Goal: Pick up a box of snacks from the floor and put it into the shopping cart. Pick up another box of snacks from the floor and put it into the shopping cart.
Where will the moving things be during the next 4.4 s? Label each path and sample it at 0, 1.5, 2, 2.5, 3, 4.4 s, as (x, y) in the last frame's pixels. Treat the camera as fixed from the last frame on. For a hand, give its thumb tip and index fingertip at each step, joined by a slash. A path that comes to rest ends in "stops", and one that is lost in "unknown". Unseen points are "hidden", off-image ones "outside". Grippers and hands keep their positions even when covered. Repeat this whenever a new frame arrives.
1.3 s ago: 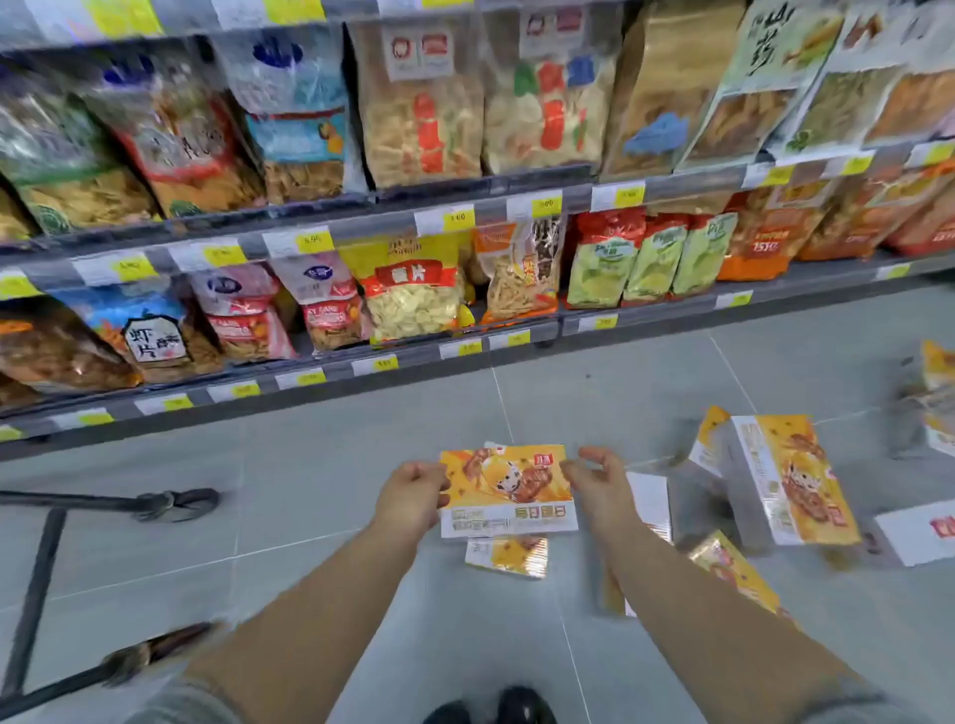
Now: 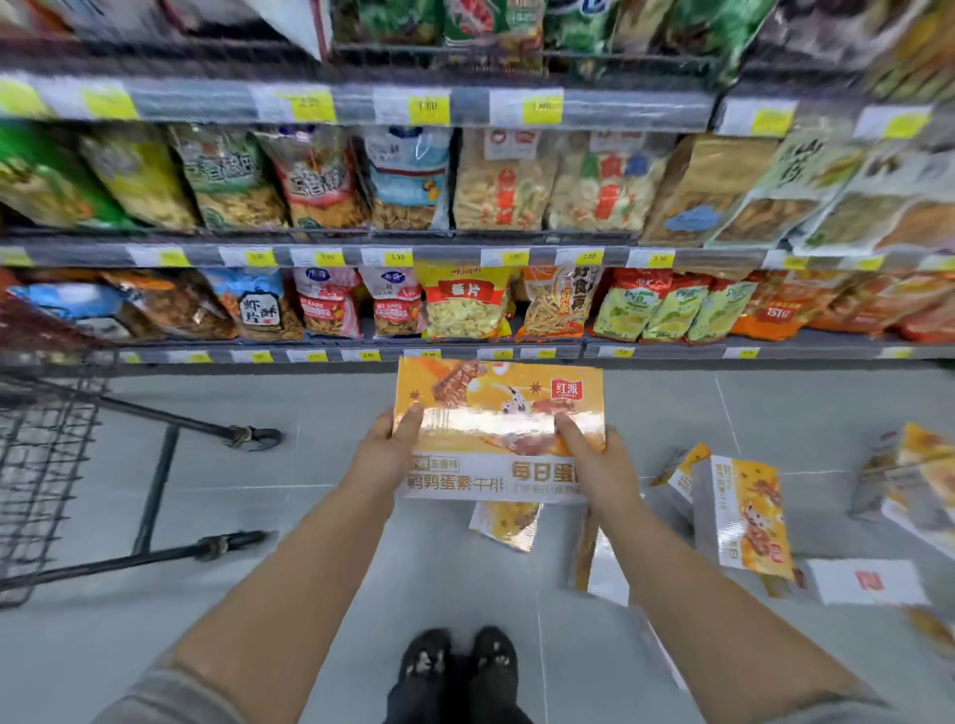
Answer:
yellow and white snack box: (500, 428) hidden outside outside outside hidden
right hand: (563, 415)/(578, 431) outside outside outside outside outside

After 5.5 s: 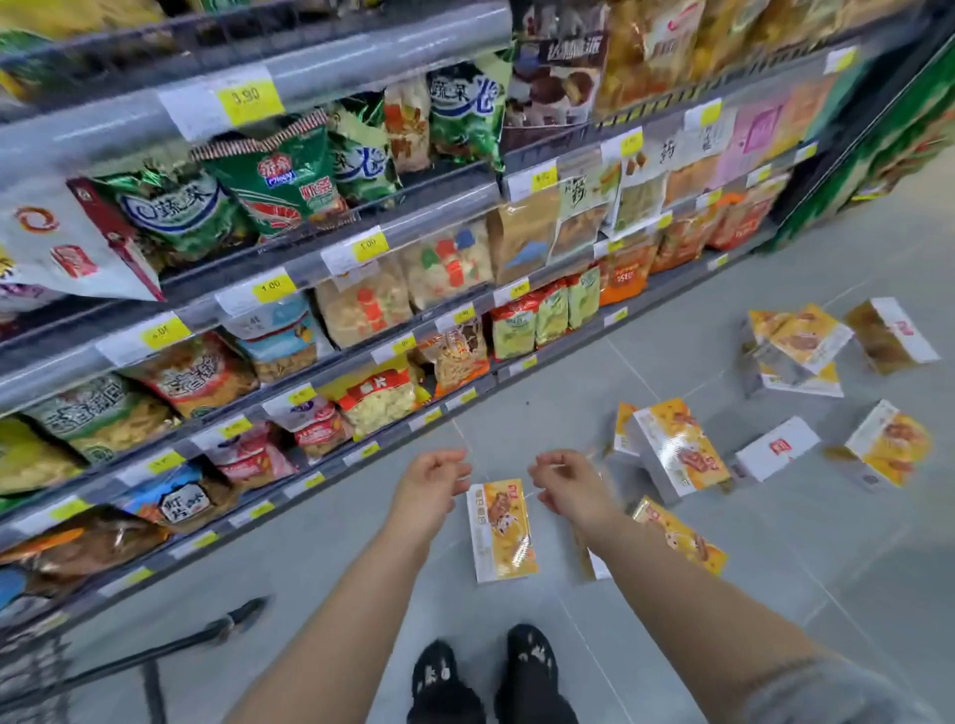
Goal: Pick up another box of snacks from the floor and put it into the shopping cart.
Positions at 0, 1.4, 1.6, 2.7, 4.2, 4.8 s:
yellow and white snack box: (503, 530) (496, 513) (484, 499) (473, 604) outside outside
left hand: (454, 460)/(466, 454) (500, 508)/(496, 518) (489, 500)/(486, 509) (330, 655)/(368, 525) unknown
right hand: (529, 469)/(536, 464) (504, 504)/(516, 505) (494, 499)/(505, 481) (569, 606)/(477, 483) unknown

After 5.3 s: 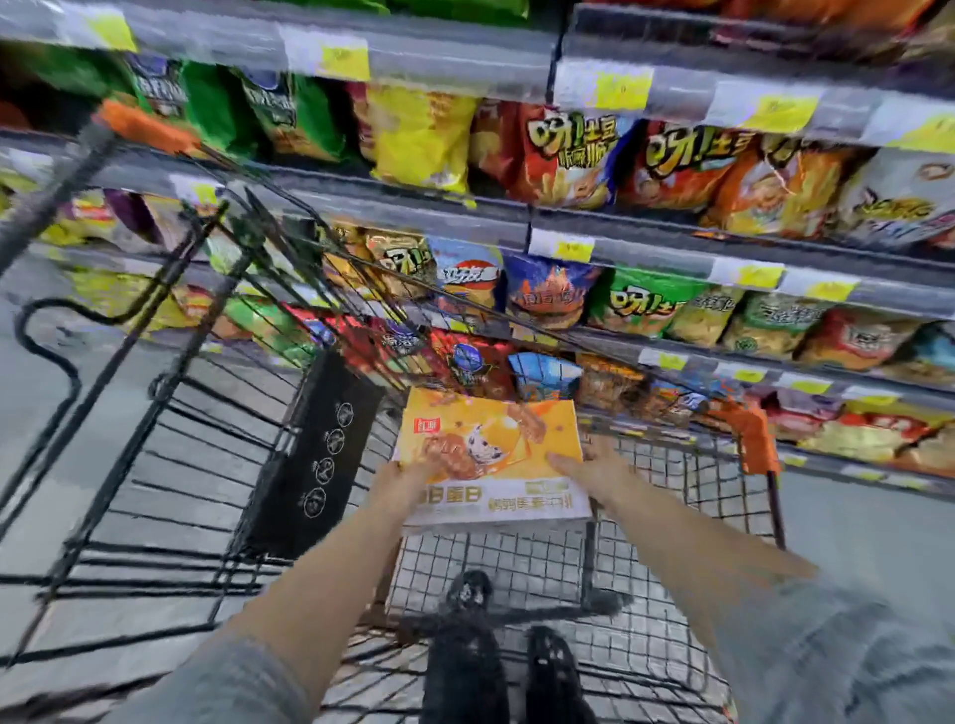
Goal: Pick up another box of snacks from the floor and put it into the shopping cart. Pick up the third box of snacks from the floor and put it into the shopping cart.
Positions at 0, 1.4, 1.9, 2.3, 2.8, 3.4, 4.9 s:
yellow and white snack box: (492, 458) (450, 428) stops
left hand: (446, 457)/(417, 466) (882, 625)/(898, 623) outside outside outside outside outside
right hand: (542, 456)/(557, 465) (928, 667)/(948, 680) outside outside outside outside outside

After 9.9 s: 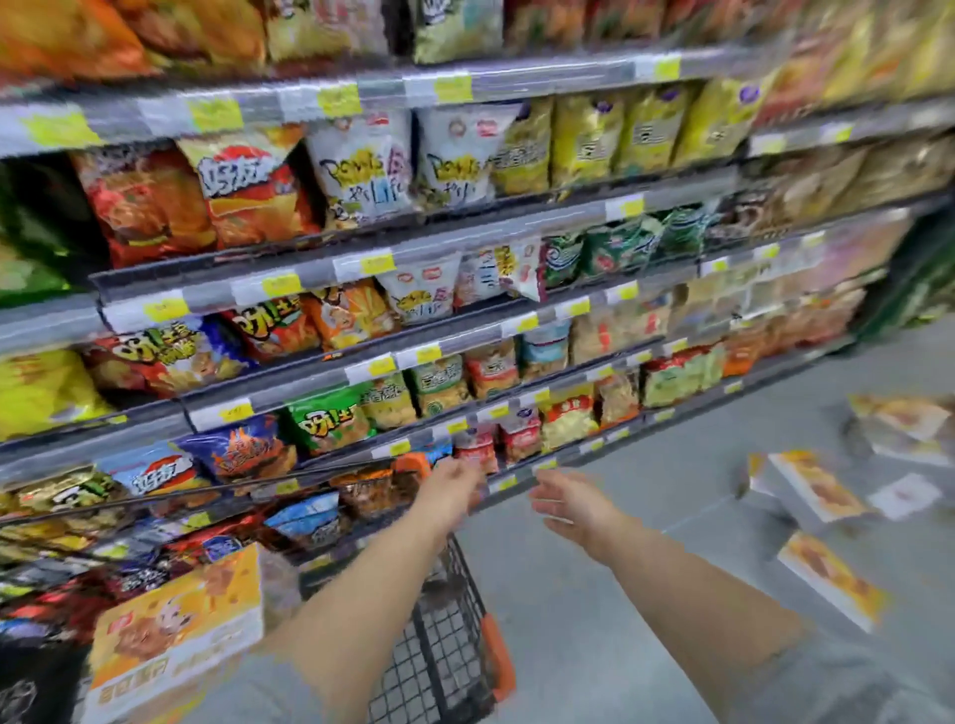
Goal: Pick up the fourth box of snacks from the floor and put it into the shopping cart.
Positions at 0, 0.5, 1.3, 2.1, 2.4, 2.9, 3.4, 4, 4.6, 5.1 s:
yellow and white snack box: (833, 579) (833, 579) (833, 579) (833, 579) (833, 579) (839, 580) (850, 579) (942, 486) outside outside
left hand: (477, 469)/(485, 477) (765, 427)/(780, 434) (919, 411)/(930, 414) outside (889, 500)/(885, 507) (836, 549)/(798, 548) (849, 562)/(803, 556) (921, 467)/(858, 475) outside/(866, 348) (928, 350)/(828, 395)
right hand: (537, 473)/(536, 478) (838, 447)/(842, 456) outside outside outside (866, 572)/(863, 600) (905, 571)/(877, 593) outside outside outside/(917, 326)

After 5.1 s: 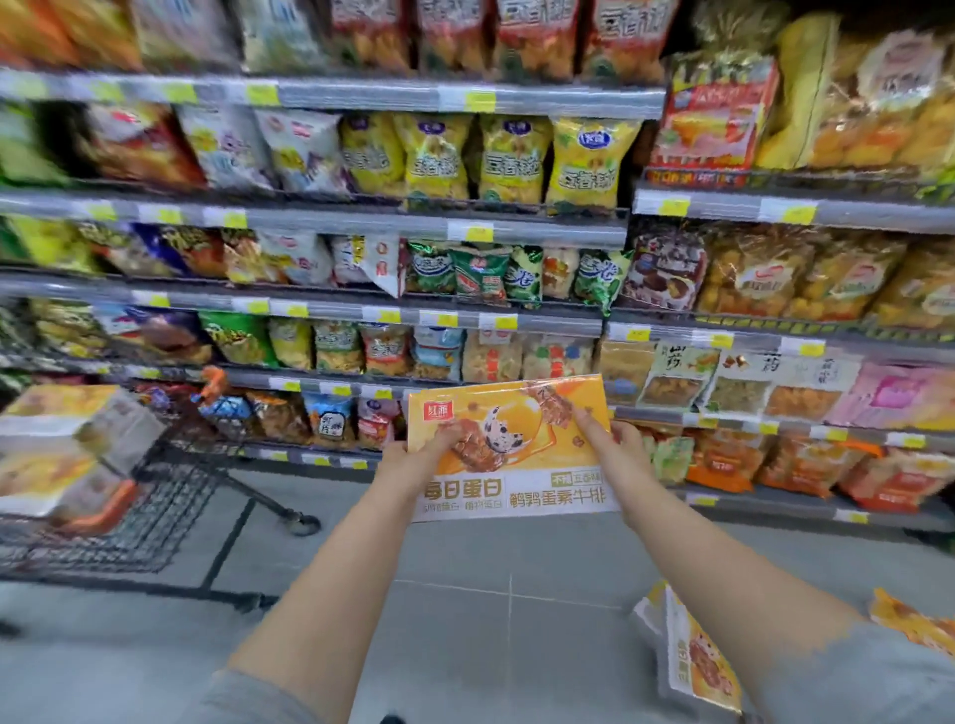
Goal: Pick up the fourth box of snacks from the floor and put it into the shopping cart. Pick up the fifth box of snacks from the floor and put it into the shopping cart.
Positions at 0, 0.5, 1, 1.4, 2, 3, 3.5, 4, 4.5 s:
yellow and white snack box: (510, 448) (270, 455) (68, 475) (23, 434) (34, 448) (23, 498) (17, 492) stops
black wire shopping cart with orange corners: (97, 485) (97, 485) (97, 485) (97, 485) (97, 485) (97, 485) (97, 485) outside outside
left hand: (461, 417)/(417, 438) (152, 442)/(138, 483) outside outside outside outside (29, 454)/(37, 463) (50, 522)/(45, 541) (76, 524)/(76, 538)
right hand: (574, 405)/(591, 422) (295, 398)/(340, 405) (81, 407)/(135, 415) (17, 368)/(79, 374) (32, 388)/(71, 407) (31, 466)/(22, 477) (76, 460)/(85, 465) (68, 502)/(89, 522) (91, 522)/(121, 535)

